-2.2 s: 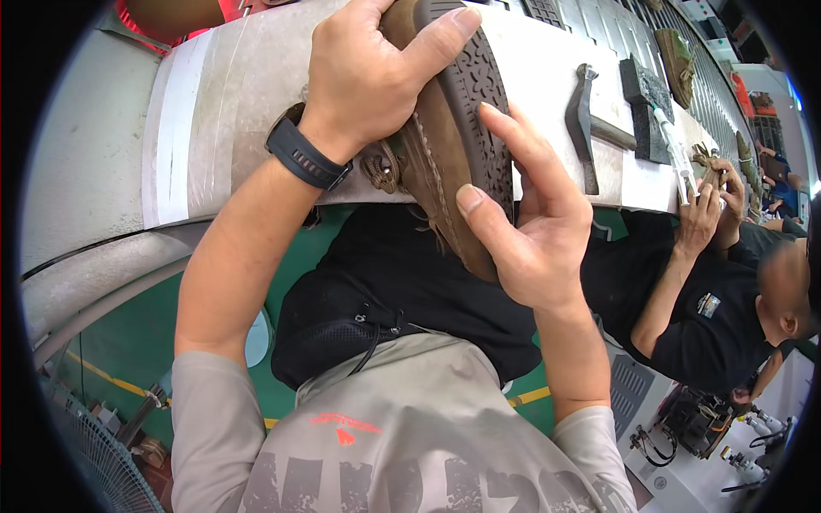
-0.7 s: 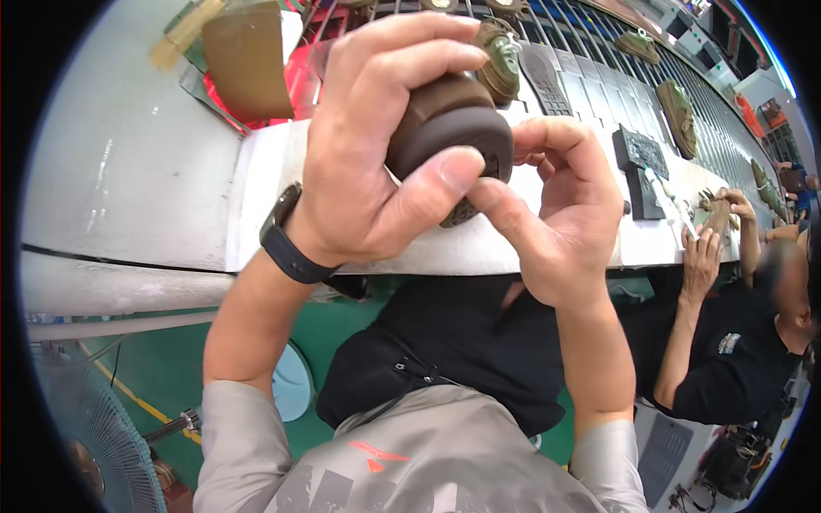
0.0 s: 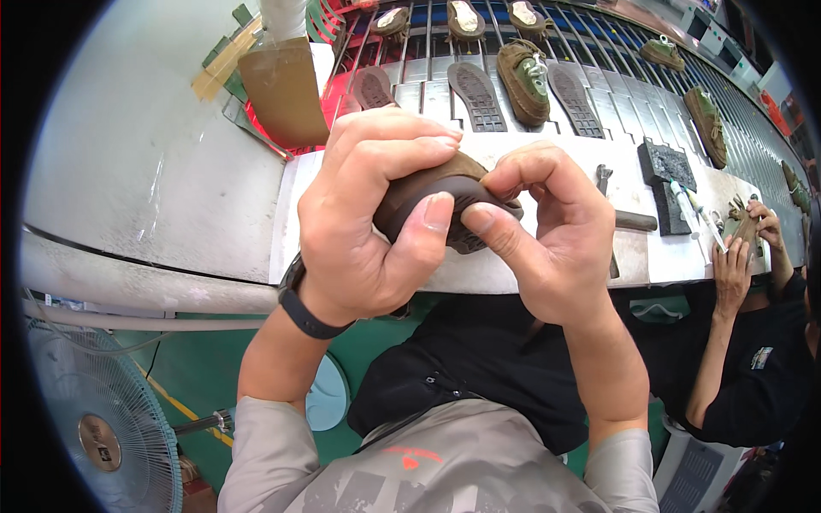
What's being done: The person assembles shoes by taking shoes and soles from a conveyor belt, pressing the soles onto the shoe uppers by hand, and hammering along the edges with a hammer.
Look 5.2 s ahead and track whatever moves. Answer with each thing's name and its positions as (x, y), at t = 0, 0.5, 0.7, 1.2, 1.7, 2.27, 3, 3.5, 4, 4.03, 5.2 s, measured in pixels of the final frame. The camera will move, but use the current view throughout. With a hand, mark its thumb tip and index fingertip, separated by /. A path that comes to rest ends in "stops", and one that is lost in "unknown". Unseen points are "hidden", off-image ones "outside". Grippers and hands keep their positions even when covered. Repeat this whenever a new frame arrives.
brown and green shoe with dark sole: (449, 203) (392, 257) (429, 249) (429, 253) (426, 253) (437, 245) (448, 235) (460, 232) (476, 235) (478, 235) (489, 229)
left hand: (439, 192)/(443, 135) (355, 284)/(330, 248) (412, 285)/(391, 240) (435, 295)/(412, 237) (413, 274)/(410, 241) (430, 273)/(423, 238) (434, 257)/(429, 235) (455, 256)/(428, 245) (482, 278)/(460, 193) (483, 279)/(461, 193) (495, 229)/(472, 179)
right hand: (468, 210)/(492, 179) (433, 267)/(438, 218) (460, 268)/(446, 230) (456, 271)/(451, 249) (450, 265)/(446, 245) (455, 261)/(454, 251) (470, 251)/(469, 223) (480, 246)/(484, 221) (519, 162)/(526, 156) (516, 161)/(525, 155) (621, 224)/(607, 191)

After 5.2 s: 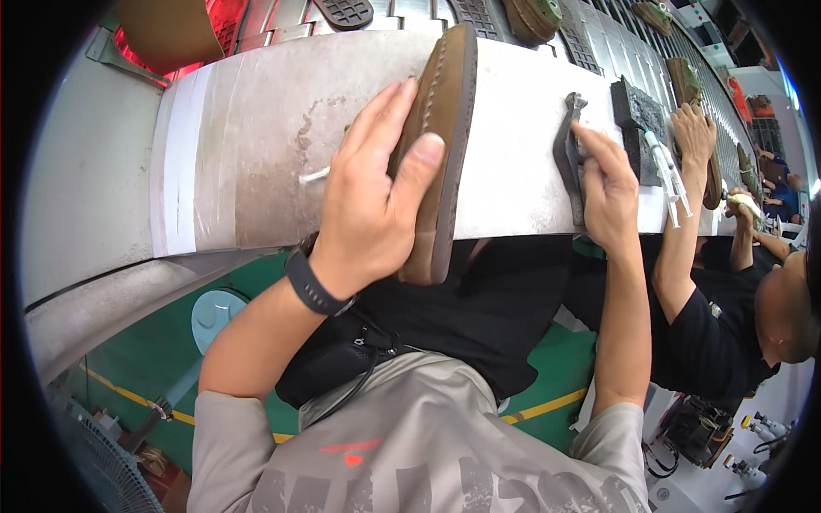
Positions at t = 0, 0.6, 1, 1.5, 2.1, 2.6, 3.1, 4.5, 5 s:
brown and green shoe with dark sole: (436, 154) (449, 155) (455, 146) (457, 149) (452, 149) (446, 130) (455, 131) (485, 225) (483, 248)
cobbler's hammer: (572, 160) (567, 193) (563, 216) (558, 270) (549, 269) (578, 164) (591, 105) (601, 273) (619, 269)
left hand: (447, 156)/(413, 84) (438, 141)/(427, 84) (442, 135)/(435, 79) (449, 137)/(441, 81) (439, 128)/(434, 76) (451, 139)/(427, 69) (482, 148)/(450, 32) (477, 272)/(487, 133) (464, 301)/(480, 178)
right hand: (590, 161)/(580, 121) (576, 167)/(555, 134) (527, 197)/(521, 166) (492, 246)/(499, 212) (479, 255)/(489, 214) (513, 156)/(514, 132) (560, 79)/(540, 77) (563, 282)/(556, 247) (571, 269)/(580, 231)

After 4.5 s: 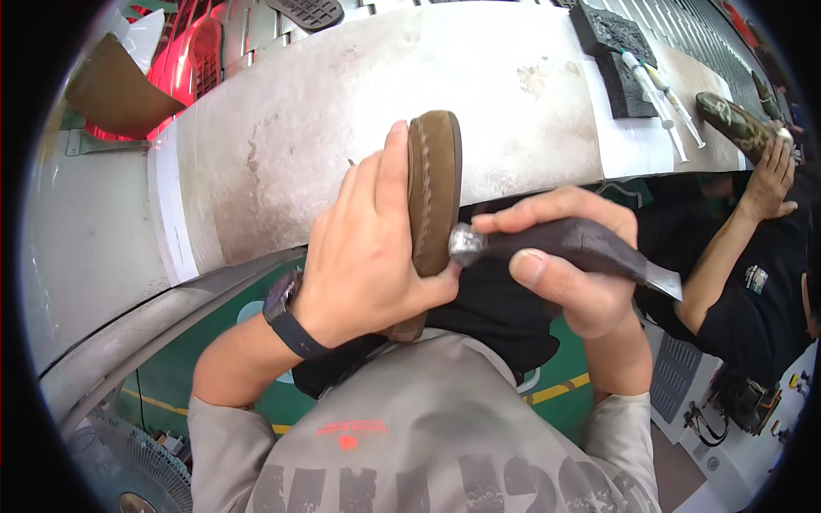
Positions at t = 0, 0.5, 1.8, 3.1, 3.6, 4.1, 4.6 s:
brown and green shoe with dark sole: (430, 205) (438, 222) (534, 105) (412, 334) (384, 190) (374, 162) (357, 155)
cobbler's hammer: (571, 244) (582, 232) (735, 356) (620, 486) (532, 345) (542, 207) (485, 110)
left hand: (443, 253)/(399, 108) (440, 284)/(407, 157) (530, 177)/outside (505, 361)/(523, 388) (462, 229)/(419, 197) (460, 227)/(417, 210) (453, 240)/(393, 222)
right hand: (513, 261)/(503, 219) (516, 246)/(522, 197) (700, 405)/(740, 231) (552, 481)/(564, 432) (508, 330)/(512, 292) (512, 200)/(502, 159) (432, 121)/(429, 116)

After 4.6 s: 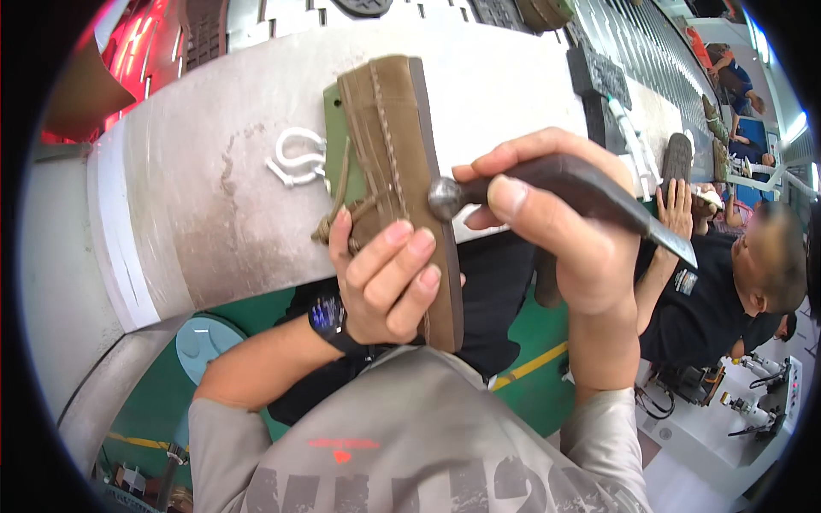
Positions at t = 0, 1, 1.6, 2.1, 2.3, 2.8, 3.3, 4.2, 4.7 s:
brown and green shoe with dark sole: (398, 192) (387, 199) (238, 115) outside outside stops
cobbler's hammer: (571, 190) (609, 263) (492, 104) (505, 104) stops
dark rubber sole: (608, 17) (608, 17) (608, 17) (608, 17) (588, 23) (611, 7) outside (355, 167) (418, 168)
brown and green shoe upper: outside outside outside outside outside outside outside (304, 136) (306, 159)
left hand: (457, 269)/(432, 264) (447, 266)/(434, 263) (170, 179)/(156, 128) (298, 19)/outside (384, 96)/(387, 41) (368, 112)/(367, 77) (386, 131)/(379, 89) (345, 252)/(386, 217) (322, 281)/(351, 263)
right hand: (510, 182)/(481, 163) (666, 228)/(610, 232) (487, 124)/(496, 78) (564, 26)/(570, 9) (586, 29)/(598, 22) (597, 13)/(617, 19) outside (386, 144)/(350, 170) (475, 141)/(411, 132)

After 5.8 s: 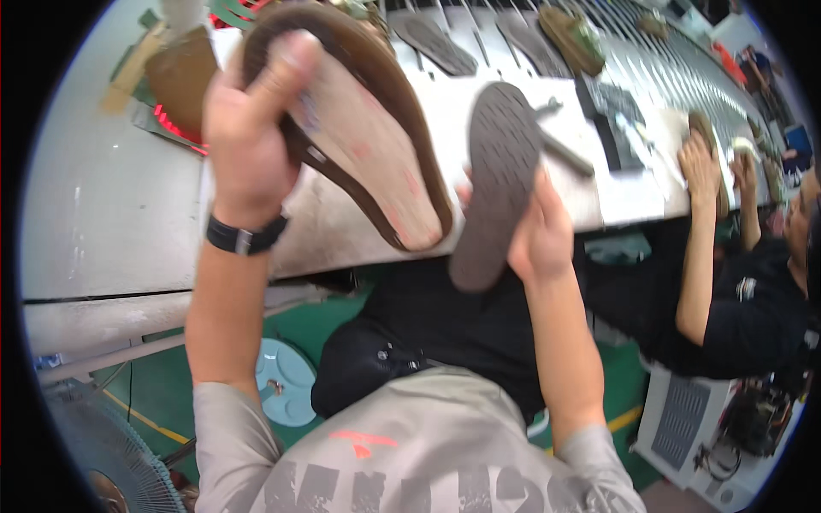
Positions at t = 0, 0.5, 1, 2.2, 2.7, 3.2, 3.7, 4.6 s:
dark rubber sole: (494, 186) (435, 186) (414, 198) (501, 134) (503, 144) (507, 137) (445, 167) (267, 234)
brown and green shoe upper: (359, 135) (462, 90) (450, 129) (463, 133) (469, 145) (475, 150) (453, 163) (410, 196)
left hand: (298, 44)/(322, 19) (341, 19)/(455, 20) (451, 235)/(469, 60) outside/(510, 0) outside (492, 39)/outside (415, 95)/(446, 28) (234, 233)/(277, 141)
right hand: (548, 159)/(492, 146) (461, 240)/(428, 214) (463, 255)/(433, 218) (542, 119)/(479, 112) (538, 103)/(485, 93) (540, 101)/(494, 90) (478, 189)/(448, 162) (367, 271)/(381, 254)

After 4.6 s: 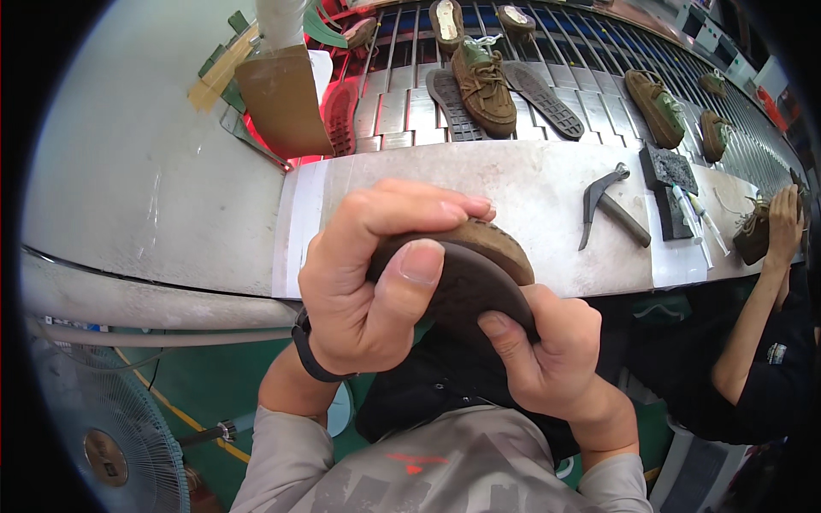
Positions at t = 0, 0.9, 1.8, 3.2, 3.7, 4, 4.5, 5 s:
dark rubber sole: (459, 285) (403, 286) (441, 278) (491, 279) (492, 259) (505, 224) stops
brown and green shoe upper: (488, 246) (443, 252) (462, 237) (479, 249) (472, 202) (453, 166) (460, 195) (463, 204)
left hand: (430, 279)/(442, 202) (414, 283)/(396, 220) (431, 293)/(431, 241) (524, 224)/(507, 181) (523, 168)/(528, 128) (476, 152)/(467, 86) (509, 297)/(497, 116) (523, 283)/(505, 133)
right hand: (475, 315)/(488, 302) (426, 313)/(451, 295) (481, 269)/(487, 254) (555, 274)/(572, 253) (517, 207)/(540, 171) (487, 228)/(577, 158) (461, 268)/(516, 238) (466, 275)/(511, 243)

